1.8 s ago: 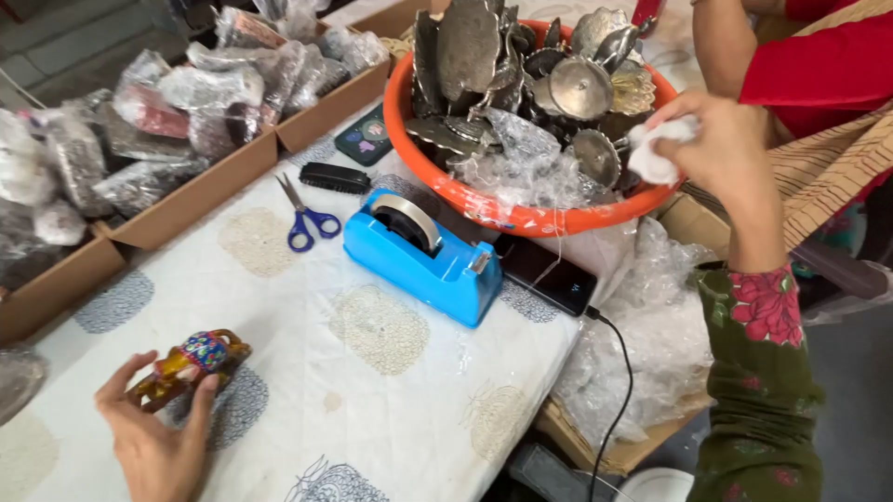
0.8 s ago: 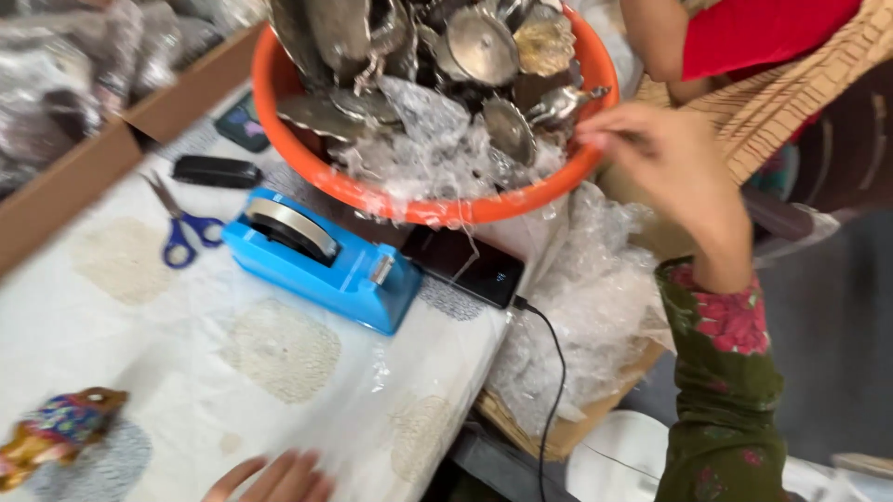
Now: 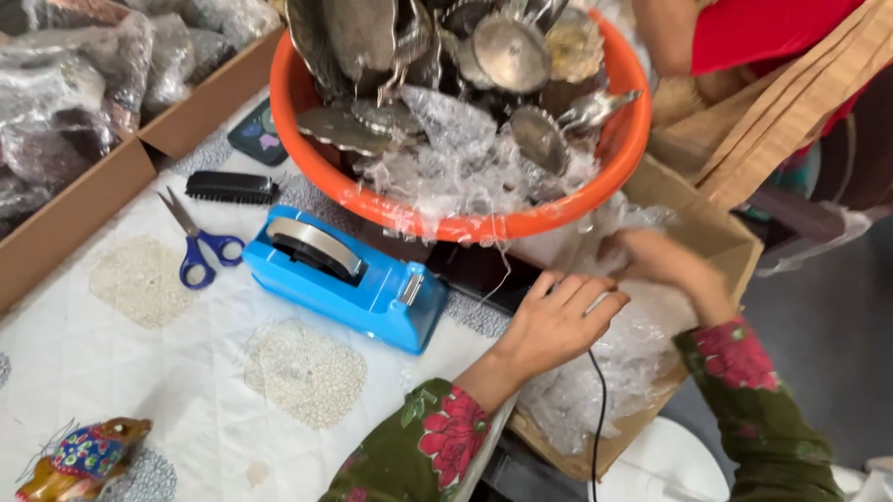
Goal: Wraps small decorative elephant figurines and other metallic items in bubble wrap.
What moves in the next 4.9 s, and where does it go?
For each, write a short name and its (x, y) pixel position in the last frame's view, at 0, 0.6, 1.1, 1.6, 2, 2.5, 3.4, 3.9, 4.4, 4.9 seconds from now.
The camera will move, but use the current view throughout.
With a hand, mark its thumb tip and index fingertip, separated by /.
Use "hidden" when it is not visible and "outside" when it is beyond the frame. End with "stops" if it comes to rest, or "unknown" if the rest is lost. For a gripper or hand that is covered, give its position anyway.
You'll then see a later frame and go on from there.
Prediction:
long clear plastic wrap piece: (614, 258) (674, 200) (652, 234) (649, 244) (599, 270) (616, 309) (418, 487) outside outside outside
left hand: (603, 312)/(623, 294) (598, 286)/(613, 257) (612, 274)/(583, 224) (583, 271)/(587, 250) (553, 258)/(542, 234) (551, 335)/(552, 316) (300, 332)/(295, 324) (134, 414)/(122, 395) outside outside
right hand: (615, 273)/(602, 250) (687, 210)/(705, 193) (693, 275)/(683, 235) (732, 243)/(706, 218) (693, 305)/(674, 284) (613, 290)/(614, 277) (623, 324)/(645, 287) (238, 501)/(219, 390) outside outside

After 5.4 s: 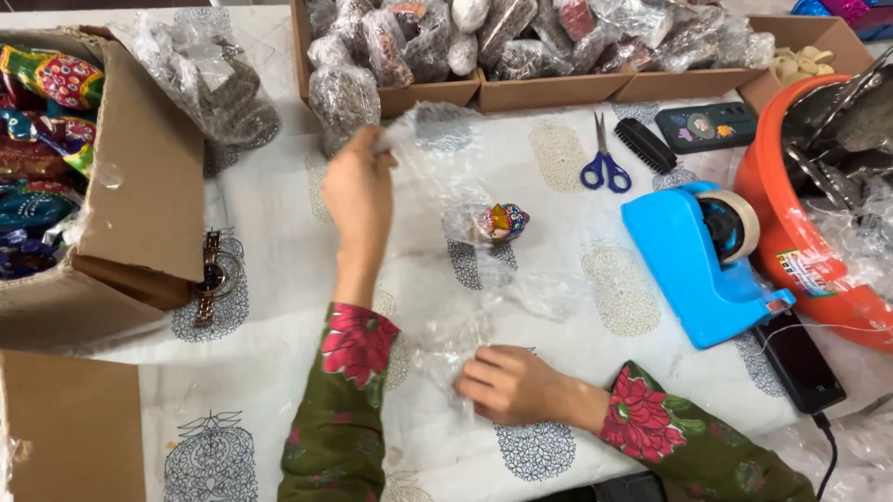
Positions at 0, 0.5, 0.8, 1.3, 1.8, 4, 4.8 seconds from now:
long clear plastic wrap piece: (446, 244) (441, 194) (458, 196) (463, 213) (504, 333) hidden hidden
left hand: (383, 149)/(387, 140) (377, 144)/(379, 135) (378, 138)/(373, 115) (383, 156)/(373, 148) (435, 281)/(430, 258) (604, 455)/(610, 444) (807, 434)/(832, 411)
right hand: (479, 396)/(466, 384) (532, 307)/(524, 285) (567, 320)/(576, 301) (627, 295)/(638, 284) (624, 310)/(626, 285) outside outside

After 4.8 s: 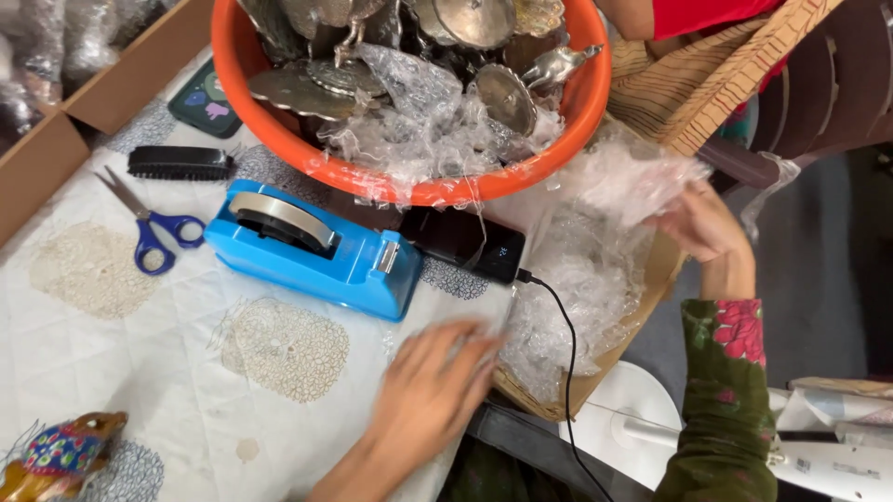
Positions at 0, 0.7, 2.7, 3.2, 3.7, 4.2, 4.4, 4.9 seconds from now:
clear bubble wrap sheet: hidden (585, 241) outside outside outside outside outside outside
left hand: (493, 371)/(492, 337) (552, 270)/(563, 262) outside outside outside outside outside outside
right hand: (668, 181)/(652, 165) (605, 238)/(595, 208) outside/(20, 449) outside outside outside outside outside

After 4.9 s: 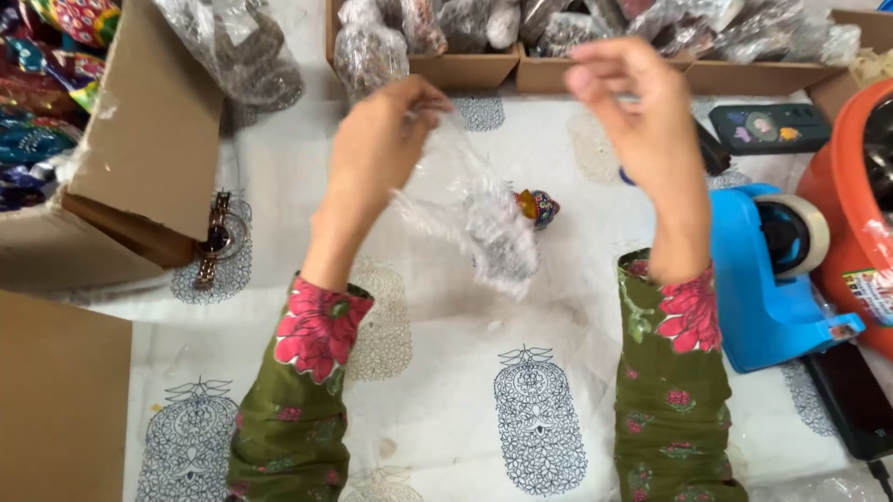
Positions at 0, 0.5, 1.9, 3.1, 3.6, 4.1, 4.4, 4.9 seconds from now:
clear bubble wrap sheet: (467, 209) (488, 244) (528, 236) (540, 224) (517, 221) (526, 229) (522, 243) (514, 238)
left hand: (428, 119)/(438, 101) (480, 165)/(469, 103) (491, 159)/(465, 143) (467, 151)/(445, 144) (442, 163)/(422, 161) (437, 171)/(426, 171) (457, 168)/(446, 168) (477, 168)/(467, 160)
right hand: (570, 94)/(570, 56) (516, 171)/(498, 102) (527, 174)/(521, 144) (514, 194)/(507, 152) (516, 187)/(507, 153) (528, 199)/(522, 164) (495, 182)/(496, 149) (516, 133)/(527, 129)

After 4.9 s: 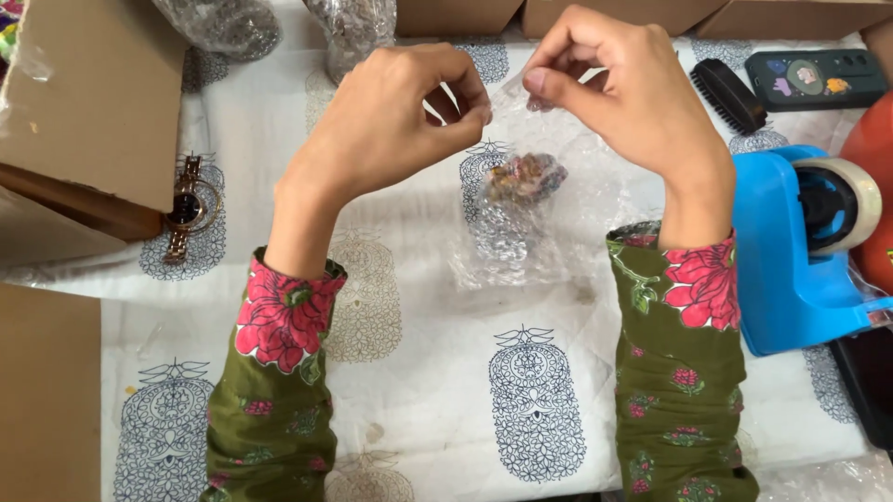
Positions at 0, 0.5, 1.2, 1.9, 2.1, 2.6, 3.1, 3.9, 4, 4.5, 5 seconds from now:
clear bubble wrap sheet: (519, 202) (558, 132) (461, 131) (537, 208) (525, 232) (479, 219) (467, 222) (455, 223) (461, 217) (475, 220) (477, 224)
left hand: (478, 119)/(468, 109) (515, 82)/(496, 23) (422, 53)/(417, 41) (406, 100)/(390, 25) (539, 119)/(510, 64) (489, 124)/(486, 101) (500, 135)/(485, 120) (513, 158)/(496, 133) (510, 152)/(495, 132) (524, 133)/(504, 121) (522, 142)/(519, 146)
right hand: (526, 76)/(540, 73) (580, 11)/(586, 3) (543, 138)/(549, 88) (562, 100)/(567, 91) (525, 135)/(549, 96) (569, 93)/(551, 97) (506, 154)/(530, 116) (560, 131)/(563, 101) (560, 125)/(560, 108) (542, 91)/(532, 81) (557, 94)/(549, 81)

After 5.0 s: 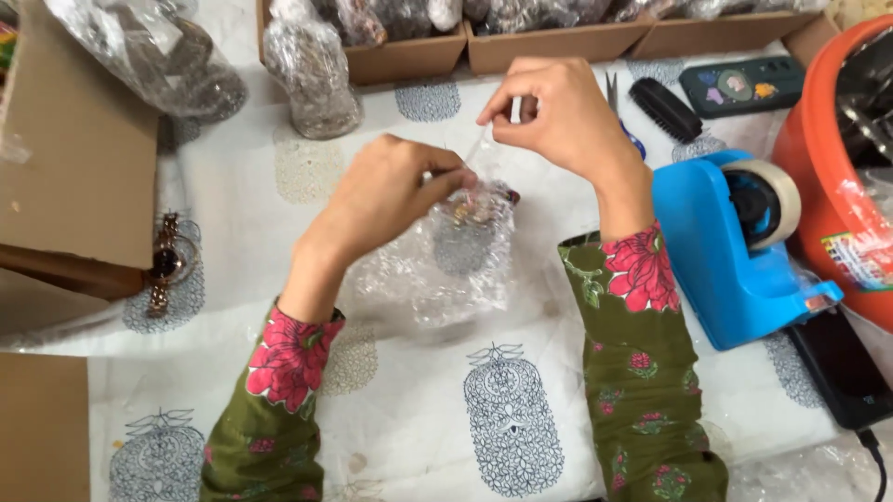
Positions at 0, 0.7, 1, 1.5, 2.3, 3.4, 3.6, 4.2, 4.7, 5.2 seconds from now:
clear bubble wrap sheet: (435, 254) (487, 295) (436, 264) (453, 239) (486, 199) (509, 203) (484, 268) (432, 315) (454, 323) (456, 327)
left hand: (464, 176)/(464, 179) (523, 219)/(509, 214) (462, 185)/(459, 169) (443, 160)/(434, 127) (408, 137)/(412, 98) (442, 150)/(432, 122) (433, 208)/(427, 198) (366, 252)/(352, 250) (474, 333)/(460, 320) (467, 336)/(462, 321)
right hand: (496, 127)/(486, 116) (598, 81)/(581, 67) (600, 119)/(577, 95) (487, 148)/(457, 113) (536, 103)/(533, 21) (506, 112)/(500, 94) (519, 189)/(506, 170) (487, 264)/(495, 263) (487, 268)/(493, 262) (484, 308)/(493, 308)

